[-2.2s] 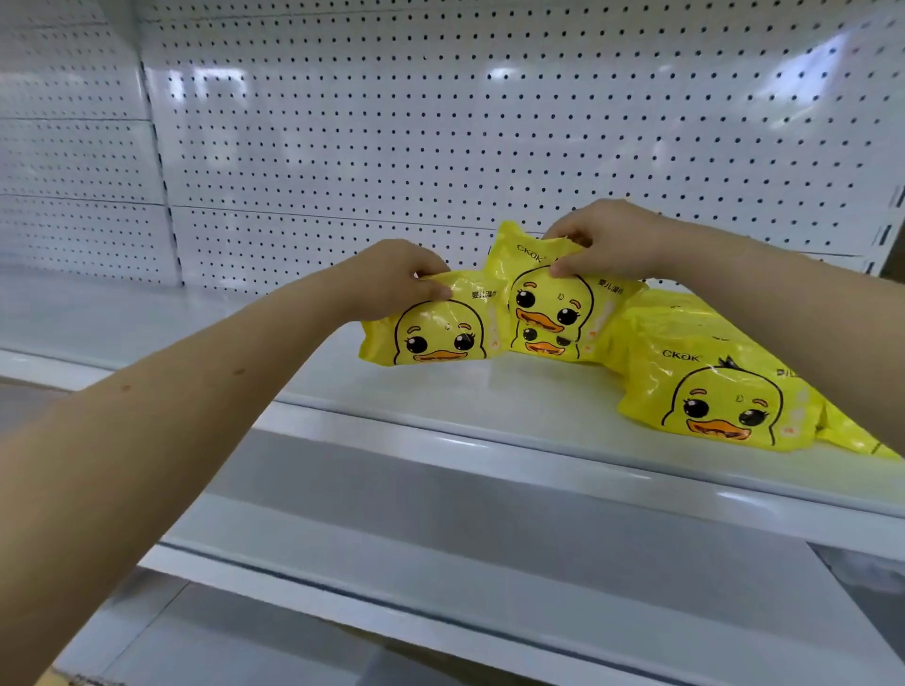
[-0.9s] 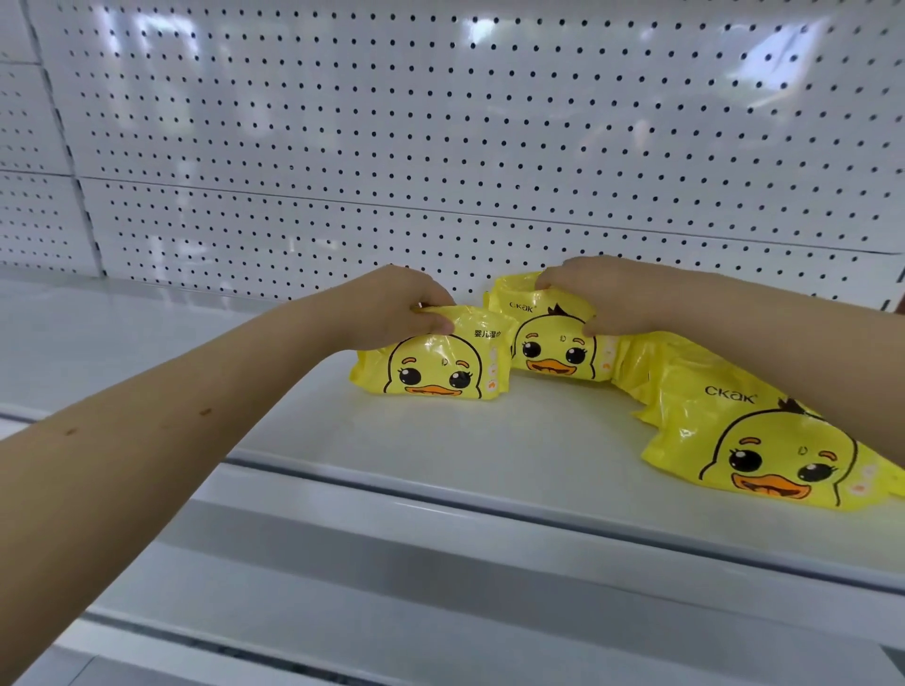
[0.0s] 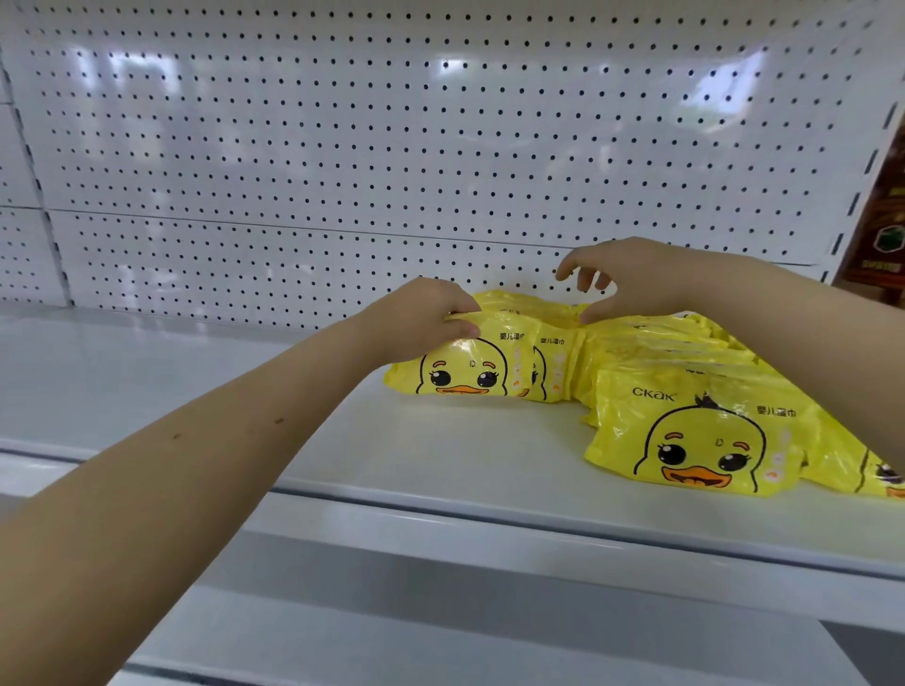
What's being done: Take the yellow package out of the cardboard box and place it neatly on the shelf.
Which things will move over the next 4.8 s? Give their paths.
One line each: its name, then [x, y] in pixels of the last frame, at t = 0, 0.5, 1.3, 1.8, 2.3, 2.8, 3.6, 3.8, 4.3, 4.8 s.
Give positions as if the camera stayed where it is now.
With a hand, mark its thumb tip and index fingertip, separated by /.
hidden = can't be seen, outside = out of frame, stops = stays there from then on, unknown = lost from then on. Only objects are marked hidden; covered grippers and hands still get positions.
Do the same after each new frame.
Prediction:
yellow duck wipes pack: [460, 361] [528, 364] [492, 390] stops
left hand: [478, 325]/[471, 328] [530, 344]/[526, 330] [433, 309]/[413, 280] [226, 345]/[200, 289] outside outside outside outside outside outside
right hand: [574, 320]/[554, 278] [605, 309]/[587, 275] [511, 313]/[509, 276] [303, 349]/[303, 303] outside outside outside outside outside outside

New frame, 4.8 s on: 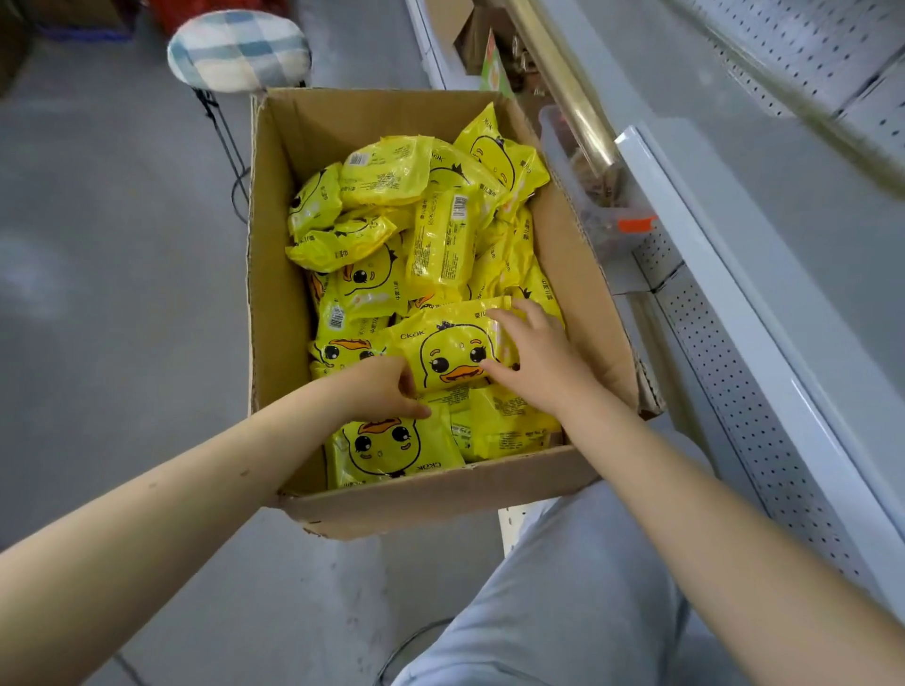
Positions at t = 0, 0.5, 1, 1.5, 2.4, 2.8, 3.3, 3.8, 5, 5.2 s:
yellow duck wipes pack: [450, 349] [462, 358] [480, 357] [493, 353] [490, 361] [496, 346] [635, 287] hidden hidden hidden
yellow duck wipes pack: [393, 446] [394, 450] [404, 427] [419, 407] [404, 430] [400, 415] [425, 339] outside hidden hidden
left hand: [430, 412]/[412, 391] [443, 421]/[424, 395] [433, 388]/[436, 379] [391, 368]/[381, 365] [428, 413]/[435, 381] [419, 395]/[405, 368] [443, 298]/[450, 278] outside unknown
right hand: [481, 357]/[489, 306] [479, 353]/[499, 310] [492, 351]/[520, 327] [500, 346]/[519, 311] [493, 363]/[516, 321] [502, 348]/[523, 304] [635, 305]/[656, 272] unknown

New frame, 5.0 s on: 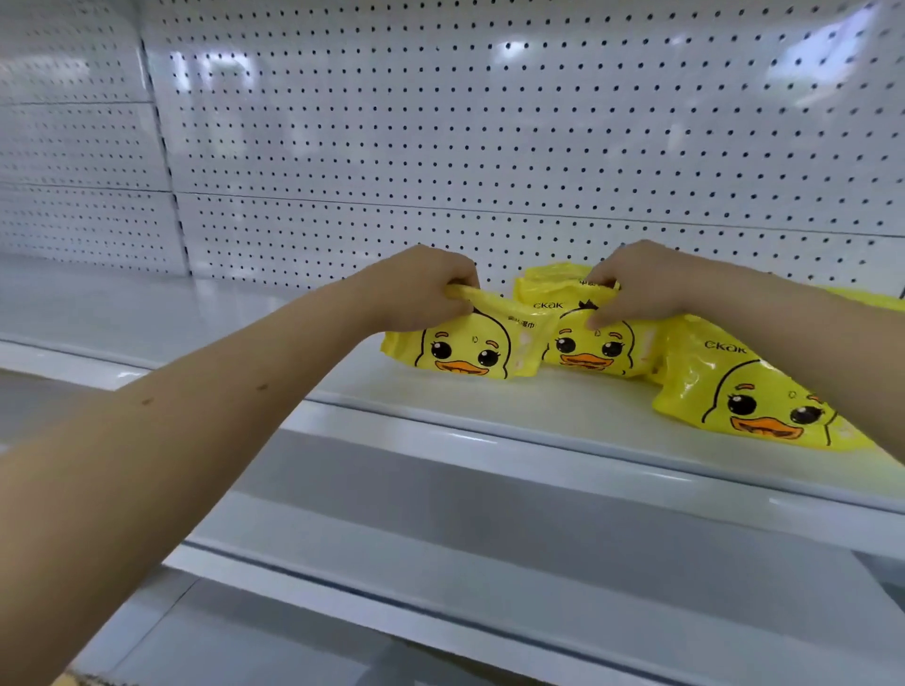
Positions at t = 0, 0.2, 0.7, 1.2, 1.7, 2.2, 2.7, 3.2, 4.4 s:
yellow duck wipes pack: [591, 332] [598, 345] [610, 345] hidden hidden hidden hidden hidden hidden
yellow duck wipes pack: [464, 339] [477, 348] [505, 353] [597, 350] [579, 341] [579, 341] [579, 341] hidden hidden
left hand: [467, 300]/[476, 301] [477, 308]/[483, 308] [507, 310]/[509, 310] [593, 312]/[591, 293] [575, 311]/[563, 267] [436, 289]/[426, 240] [124, 343]/[100, 280] outside outside
right hand: [578, 325]/[585, 305] [576, 334]/[600, 316] [600, 300]/[602, 283] [666, 269]/[667, 270] [630, 279]/[633, 268] [488, 296]/[483, 253] [172, 345]/[168, 288] outside outside

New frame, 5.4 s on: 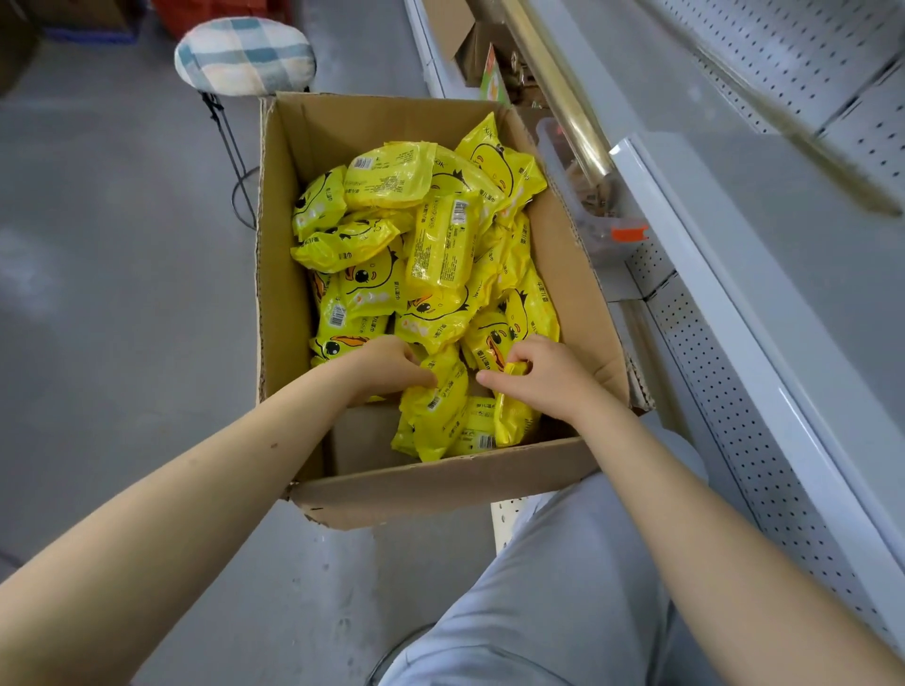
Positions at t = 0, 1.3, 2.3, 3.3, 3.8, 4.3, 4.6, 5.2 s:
yellow duck wipes pack: [434, 403] [425, 408] [404, 382] [583, 335] hidden hidden hidden hidden
yellow duck wipes pack: [515, 403] [504, 386] [542, 338] [781, 371] outside hidden hidden hidden
left hand: [438, 381]/[418, 383] [437, 397]/[401, 405] [416, 381]/[390, 361] [544, 300]/[502, 222] outside unknown
right hand: [476, 374]/[505, 375] [498, 401]/[522, 358] [546, 349]/[551, 317] [797, 328]/[838, 300] outside unknown

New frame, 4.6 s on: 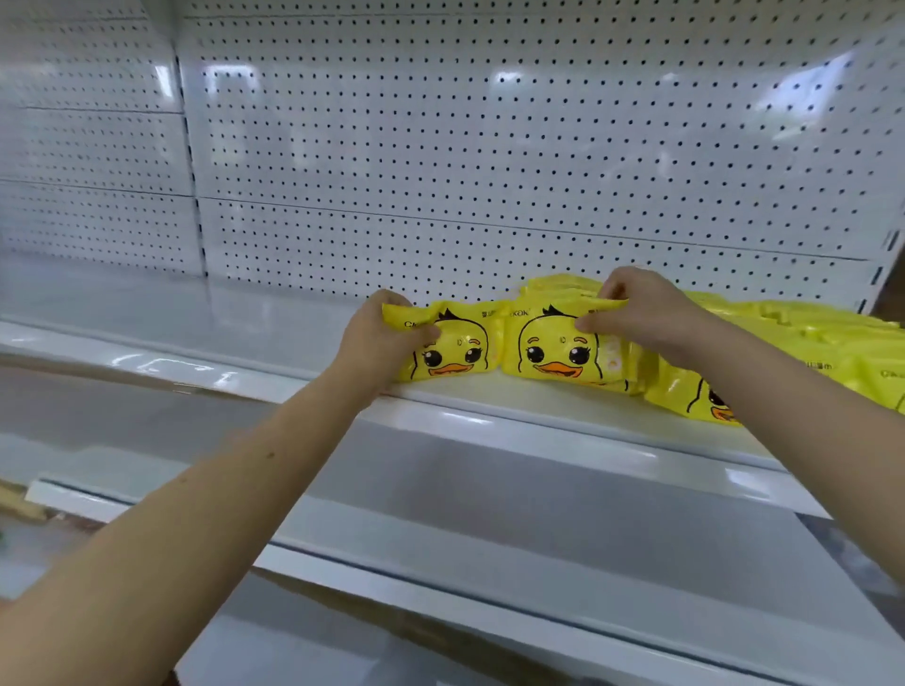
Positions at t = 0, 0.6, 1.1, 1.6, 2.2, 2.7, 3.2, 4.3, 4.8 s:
yellow duck wipes pack: [445, 342] [440, 341] [448, 329] [451, 303] [468, 281] [484, 296] stops
yellow duck wipes pack: [566, 344] [577, 355] stops
left hand: [437, 328]/[413, 312] [451, 330]/[430, 313] [453, 321]/[440, 304] [457, 295]/[445, 279] [464, 269]/[462, 253] [478, 288]/[472, 274] [427, 274]/[422, 247] outside outside
right hand: [570, 325]/[599, 309] [577, 354]/[568, 316] [584, 364]/[565, 296] [500, 286]/[505, 259] [505, 270]/[505, 260] [521, 267]/[518, 263] [480, 255]/[479, 243] [51, 621]/[26, 566] outside

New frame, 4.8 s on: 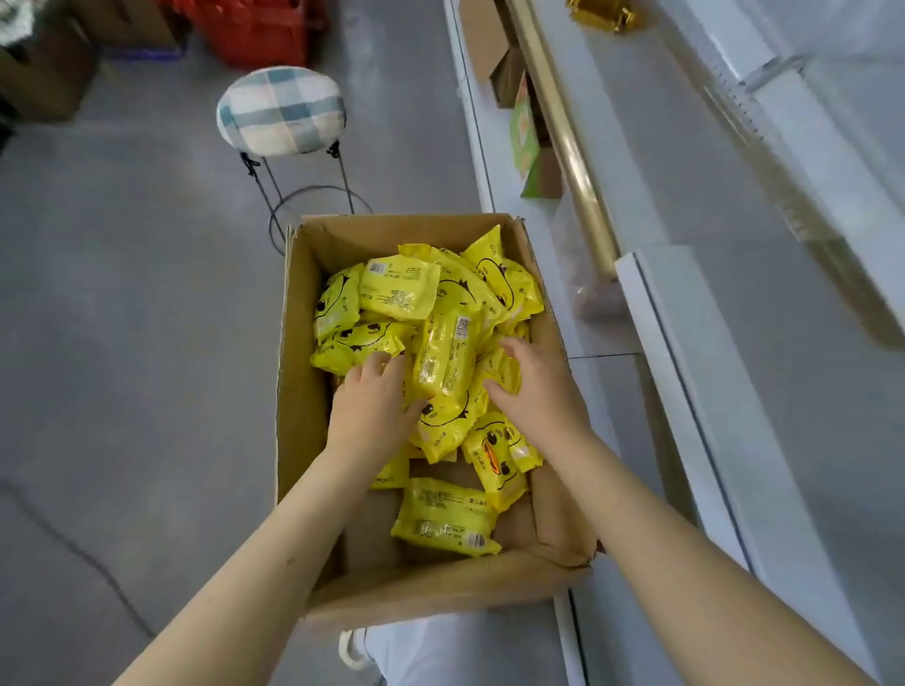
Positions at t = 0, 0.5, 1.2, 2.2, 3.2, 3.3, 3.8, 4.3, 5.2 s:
yellow duck wipes pack: [399, 287] [406, 276] [376, 292] [374, 350] [465, 380] [513, 373] outside hidden outside
yellow duck wipes pack: [447, 354] [442, 344] [440, 359] [459, 386] [591, 408] [650, 412] outside hidden hidden
left hand: [426, 394]/[403, 351] [416, 300]/[401, 255] [421, 319]/[392, 294] [359, 360]/[364, 342] [446, 360]/[450, 355] [515, 363]/[474, 342] outside unknown
right hand: [485, 376]/[499, 337] [439, 330]/[471, 307] [439, 339]/[469, 323] [473, 395]/[505, 390] [648, 441]/[637, 437] [729, 457]/[709, 450] outside unknown

